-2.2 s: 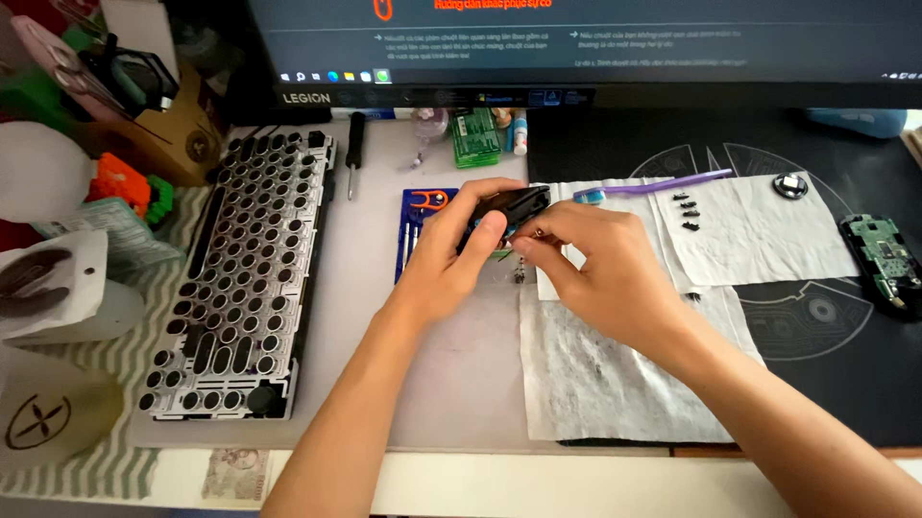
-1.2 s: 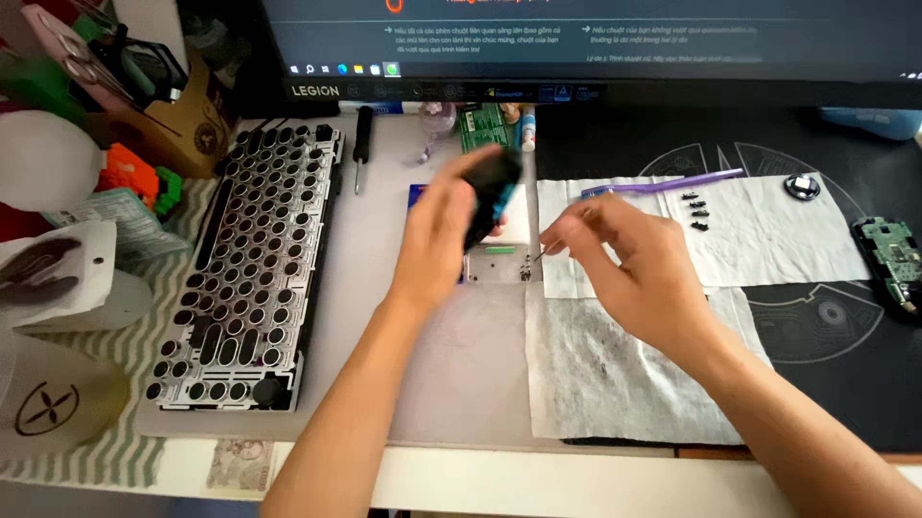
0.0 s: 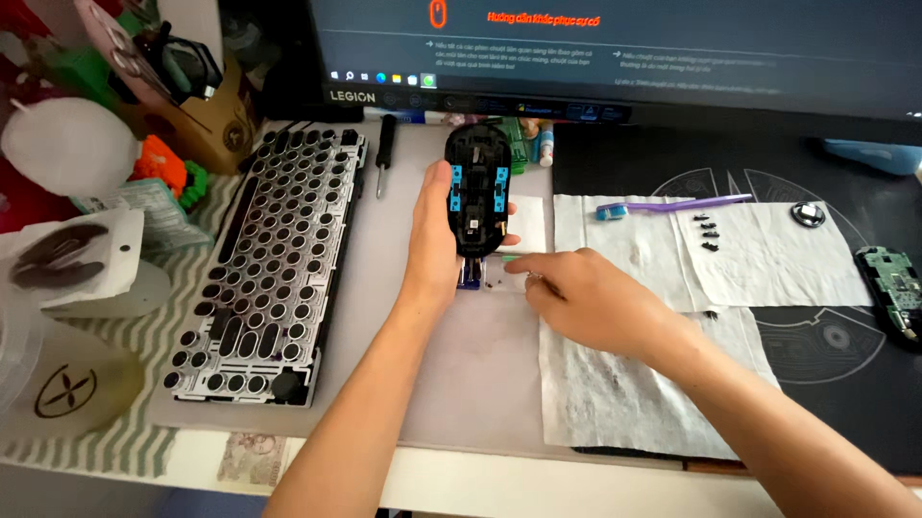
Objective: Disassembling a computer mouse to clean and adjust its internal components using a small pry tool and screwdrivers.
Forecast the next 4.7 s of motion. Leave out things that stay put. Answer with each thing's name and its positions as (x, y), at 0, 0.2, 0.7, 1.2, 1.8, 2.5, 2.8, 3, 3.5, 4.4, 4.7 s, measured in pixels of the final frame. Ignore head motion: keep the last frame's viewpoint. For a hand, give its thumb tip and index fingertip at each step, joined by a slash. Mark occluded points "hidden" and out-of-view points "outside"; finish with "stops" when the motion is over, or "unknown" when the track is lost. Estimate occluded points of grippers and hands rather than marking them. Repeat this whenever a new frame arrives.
black mouse top shell with blue inner parts: (478, 190) (484, 191) (598, 246) (621, 268) (610, 268) (614, 270) (615, 272) (614, 277) (625, 284) (632, 276) (591, 238)
left hand: (446, 161)/(469, 158) (457, 166)/(478, 163) (610, 274)/(613, 212) (637, 312)/(620, 232) (628, 306)/(603, 213) (642, 312)/(609, 234) (637, 310)/(632, 270) (635, 315)/(624, 265) (632, 323)/(615, 252) (624, 319)/(603, 222) (561, 212)/(609, 222)
right hand: (540, 283)/(510, 281) (529, 289)/(502, 289) (657, 289)/(632, 289) (698, 268)/(677, 281) (671, 288)/(675, 304) (679, 285)/(686, 307) (677, 286)/(684, 310) (679, 290)/(687, 314) (673, 316)/(677, 318) (658, 315)/(662, 319) (703, 277)/(674, 269)

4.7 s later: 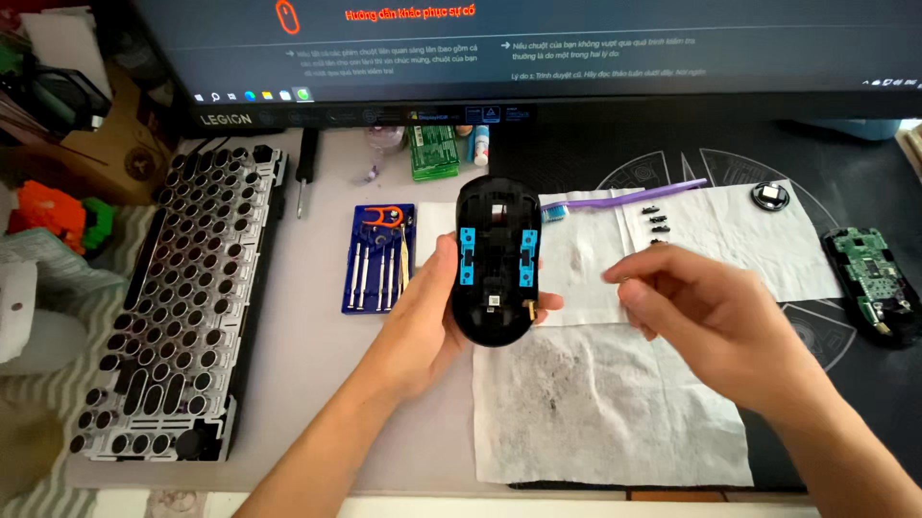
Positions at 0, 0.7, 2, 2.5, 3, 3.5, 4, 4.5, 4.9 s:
black mouse top shell with blue inner parts: (497, 260) (517, 285) (523, 284) (530, 292) stops
small silver precision screwdriver: hidden (597, 338) (574, 355) (610, 340) (609, 338) (605, 343) (608, 353) (623, 349) (621, 340)
black mouse click button piece: hidden hidden (483, 217) (470, 231) (471, 234) (472, 238) (485, 231) (488, 228) (487, 224)
left hand: (451, 239)/(524, 236) (475, 261)/(546, 261) (484, 269)/(541, 266) (493, 296)/(528, 265) (496, 308)/(540, 270) (498, 315)/(533, 277) (497, 296)/(541, 279) (488, 285)/(546, 285) (491, 288)/(540, 283)
right hand: (631, 292)/(603, 282) (611, 353)/(628, 338) (572, 367)/(586, 361) (612, 351)/(649, 366) (610, 354)/(654, 362) (611, 356)/(652, 361) (607, 366)/(615, 348) (615, 362)/(650, 344) (616, 351)/(650, 341)

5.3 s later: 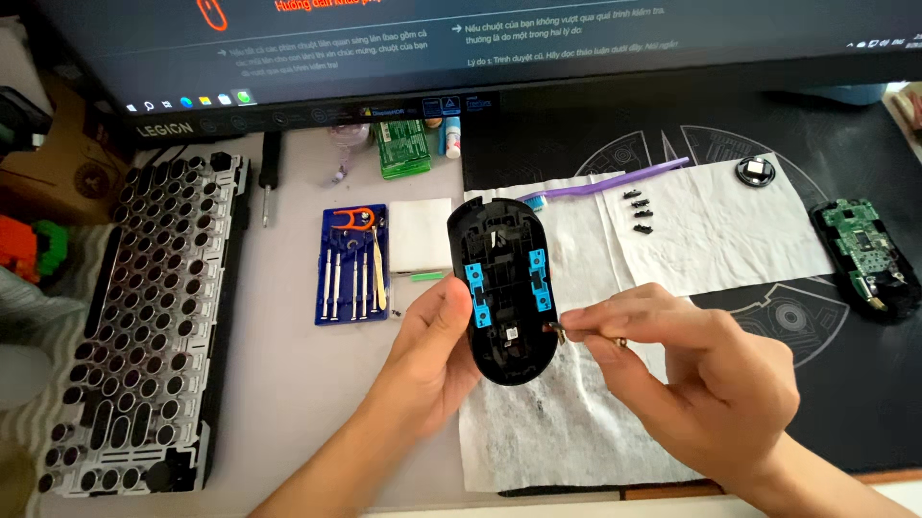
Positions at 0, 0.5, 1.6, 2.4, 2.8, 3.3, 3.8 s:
black mouse top shell with blue inner parts: (507, 292) (510, 290) (516, 300) (553, 277) (605, 238) (748, 158) (844, 145)
small silver precision screwdriver: (592, 335) (571, 360) (681, 288) hidden hidden hidden hidden
black mouse click button piece: (458, 220) hidden hidden (464, 277) (443, 245) (569, 262) (704, 214)
left hand: (459, 287)/(515, 286) (460, 273)/(538, 273) (508, 346)/(503, 261) (492, 311)/(484, 283) (429, 259)/(439, 234) (551, 261)/(545, 245) (689, 201)/(671, 174)
right hand: (593, 342)/(625, 340) (575, 374)/(610, 371) (716, 251)/(686, 237) (579, 335)/(570, 252) (622, 298)/(629, 210) (744, 206)/(777, 132) (849, 203)/(872, 117)

